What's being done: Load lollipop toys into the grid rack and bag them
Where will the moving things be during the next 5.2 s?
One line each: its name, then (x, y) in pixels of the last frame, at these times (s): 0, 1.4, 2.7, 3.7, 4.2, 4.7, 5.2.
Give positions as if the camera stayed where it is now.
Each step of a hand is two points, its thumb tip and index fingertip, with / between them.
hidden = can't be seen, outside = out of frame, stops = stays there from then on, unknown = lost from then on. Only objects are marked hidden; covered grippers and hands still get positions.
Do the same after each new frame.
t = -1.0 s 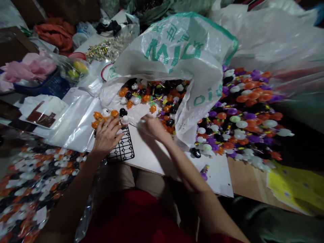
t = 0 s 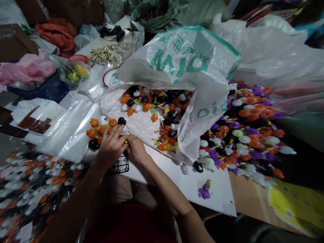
black plastic grid rack: (117, 159) (112, 157) (124, 160) (124, 160) (125, 152) stops
orange pumpkin lollipop toy: hidden (127, 139) (135, 139) stops
orange pumpkin lollipop toy: hidden hidden hidden (88, 172) (111, 160) (108, 152) (105, 153)
orange pumpkin lollipop toy: hidden hidden hidden (124, 177) (115, 148) (113, 141) (113, 141)
left hand: (125, 141)/(127, 136) (117, 135)/(120, 130) (134, 97)/(132, 100) (106, 161)/(106, 158) (110, 157)/(111, 153) (112, 149)/(112, 148) (112, 152)/(110, 154)
right hand: (124, 144)/(120, 142) (120, 143)/(121, 141) (152, 108)/(150, 107) (127, 165)/(128, 161) (119, 152)/(119, 151) (154, 132)/(151, 131) (149, 140)/(151, 135)

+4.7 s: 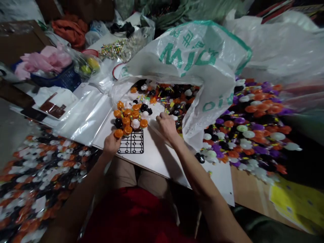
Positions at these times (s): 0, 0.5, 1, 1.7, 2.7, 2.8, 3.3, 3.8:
black plastic grid rack: (131, 138) (131, 138) (128, 141) (130, 132) stops
orange pumpkin lollipop toy: (118, 134) (116, 134) (116, 133) (114, 123) stops
white ghost lollipop toy: hidden hidden (139, 135) (132, 123) stops
black lollipop toy: hidden hidden hidden hidden (122, 144) (116, 145) (124, 138) (119, 137)
black lollipop toy: hidden hidden hidden hidden (149, 109) (148, 109) (146, 132) (143, 130)
left hand: (120, 135)/(120, 134) (120, 138)/(118, 139) (122, 138)/(119, 138) (119, 133)/(116, 132) (135, 156)/(135, 156) (131, 153)/(129, 152) (128, 138)/(125, 137) (123, 137)/(122, 137)
right hand: (160, 122)/(157, 122) (155, 129)/(157, 125) (137, 138)/(136, 136) (165, 129)/(162, 129) (151, 127)/(145, 130) (150, 106)/(145, 107) (145, 136)/(142, 133) (140, 130)/(139, 129)

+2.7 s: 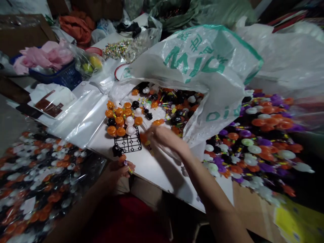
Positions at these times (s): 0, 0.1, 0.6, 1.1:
black lollipop toy: (117, 151) (111, 152) (121, 144) (115, 143)
black lollipop toy: (149, 116) (148, 115) (144, 141) (141, 138)
left hand: (130, 166)/(130, 165) (126, 162)/(124, 161) (125, 144)/(123, 142) (120, 143)/(118, 143)
right hand: (150, 134)/(144, 138) (150, 112)/(145, 113) (143, 144)/(140, 140) (138, 138)/(137, 136)

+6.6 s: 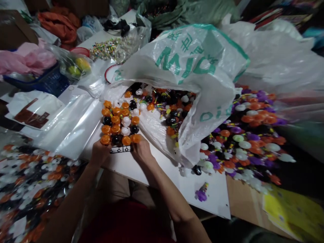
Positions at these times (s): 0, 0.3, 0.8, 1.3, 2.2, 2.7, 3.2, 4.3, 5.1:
black lollipop toy: hidden hidden (156, 126) (141, 134) (114, 148) (115, 150) (112, 145) stops
black lollipop toy: hidden hidden hidden (170, 123) (157, 145) (129, 155) (123, 145) stops
orange pumpkin lollipop toy: hidden hidden hidden hidden hidden hidden hidden (70, 164) (103, 148)
left hand: (111, 142)/(109, 144) (110, 144)/(106, 147) (146, 165)/(150, 158) unknown
right hand: (133, 141)/(130, 142) (150, 120)/(146, 119) (158, 126)/(156, 122) (172, 125)/(167, 124) (149, 150)/(150, 143) (129, 155)/(126, 153) (145, 140)/(141, 138) (160, 119)/(158, 120) (159, 137)/(159, 136)

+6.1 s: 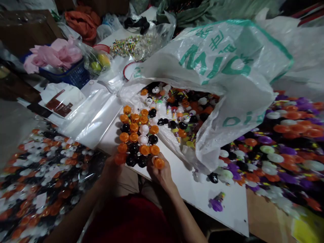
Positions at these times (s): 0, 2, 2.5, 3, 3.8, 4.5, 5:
black plastic grid rack: (138, 146) (126, 156) stops
clear plastic packaging bag: hidden (86, 37) hidden (3, 166) (53, 174) (131, 111) (131, 135)
orange pumpkin lollipop toy: (154, 130) hidden hidden hidden hidden (148, 138) (148, 138)
orange pumpkin lollipop toy: (124, 137) hidden hidden hidden hidden (119, 151) (119, 151)
orange pumpkin lollipop toy: (134, 137) hidden hidden hidden hidden (129, 150) (129, 150)
white ghost lollipop toy: (143, 140) hidden hidden hidden hidden (139, 152) (139, 152)
black lollipop toy: (134, 148) hidden hidden hidden hidden (130, 163) (130, 163)
black lollipop toy: (153, 140) hidden hidden hidden hidden (149, 150) (149, 150)
orange pumpkin lollipop toy: (123, 148) hidden hidden hidden hidden (119, 164) (119, 164)
orange pumpkin lollipop toy: (154, 150) hidden hidden hidden hidden (152, 161) (152, 161)
black lollipop toy: (132, 160) hidden hidden hidden hidden (129, 177) (129, 177)
black lollipop toy: (142, 161) hidden hidden hidden hidden (141, 176) (141, 176)
orange pumpkin lollipop toy: (120, 159) hidden hidden hidden hidden (118, 176) (118, 176)
orange pumpkin lollipop toy: (159, 163) hidden hidden hidden hidden (152, 173) (152, 173)
right hand: (150, 159)/(150, 161) (141, 114)/(137, 121) unknown

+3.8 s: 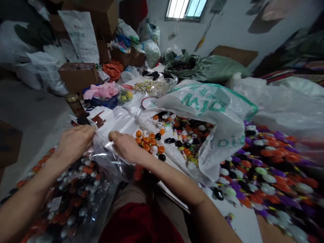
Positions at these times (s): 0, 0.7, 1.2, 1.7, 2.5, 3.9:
black plastic grid rack: (149, 150) (149, 150) (149, 150) (156, 173) (164, 168) (206, 187)
clear plastic packaging bag: (109, 155) (150, 128) (147, 147) (149, 155) (153, 166) (176, 158)
orange pumpkin lollipop toy: hidden (162, 149) (162, 149) (166, 171) (169, 168) hidden
orange pumpkin lollipop toy: hidden (138, 158) (138, 158) (136, 182) (141, 174) hidden
orange pumpkin lollipop toy: hidden (146, 158) (146, 158) (145, 182) (148, 177) hidden
white ghost lollipop toy: hidden (155, 159) (155, 159) (156, 181) (160, 176) hidden
black lollipop toy: hidden (147, 166) (147, 166) (147, 192) (151, 186) hidden
black lollipop toy: hidden (162, 158) (162, 158) (165, 181) (169, 177) hidden
orange pumpkin lollipop toy: hidden (137, 168) (137, 168) (136, 194) (140, 185) hidden
orange pumpkin lollipop toy: hidden (165, 167) (165, 167) (168, 193) (171, 188) hidden
black lollipop toy: hidden (147, 177) (147, 177) (146, 203) (150, 197) hidden
black lollipop toy: hidden (156, 178) (156, 178) (158, 206) (161, 200) hidden
orange pumpkin lollipop toy: hidden (136, 177) (136, 177) (134, 204) (139, 194) hidden
orange pumpkin lollipop toy: hidden (165, 176) (165, 176) (168, 206) (171, 200) hidden
left hand: (96, 135)/(95, 137) (137, 124)/(137, 128) (134, 158)/(134, 158) (140, 157)/(138, 156) (136, 159)/(134, 157) (146, 135)/(139, 139)
right hand: (114, 144)/(108, 140) (164, 122)/(165, 130) (164, 159)/(161, 155) (159, 158)/(159, 160) (172, 164)/(170, 164) (218, 154)/(225, 153)

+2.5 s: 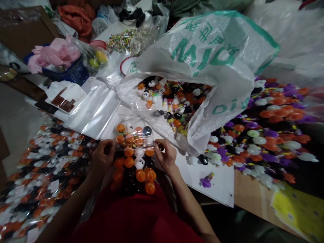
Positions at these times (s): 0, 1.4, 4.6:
black plastic grid rack: (134, 164) hidden (135, 129)
clear plastic packaging bag: (134, 150) (121, 184) (133, 132)
orange pumpkin lollipop toy: (150, 152) hidden (143, 118)
white ghost lollipop toy: (139, 163) hidden (137, 129)
black lollipop toy: (149, 162) hidden (144, 127)
orange pumpkin lollipop toy: (151, 175) hidden (148, 135)
orange pumpkin lollipop toy: (150, 188) hidden (150, 144)
left hand: (113, 145)/(112, 143) (56, 146)/(63, 146) (129, 53)/(125, 62)
right hand: (156, 144)/(154, 143) (210, 181)/(226, 167) (167, 132)/(164, 134)

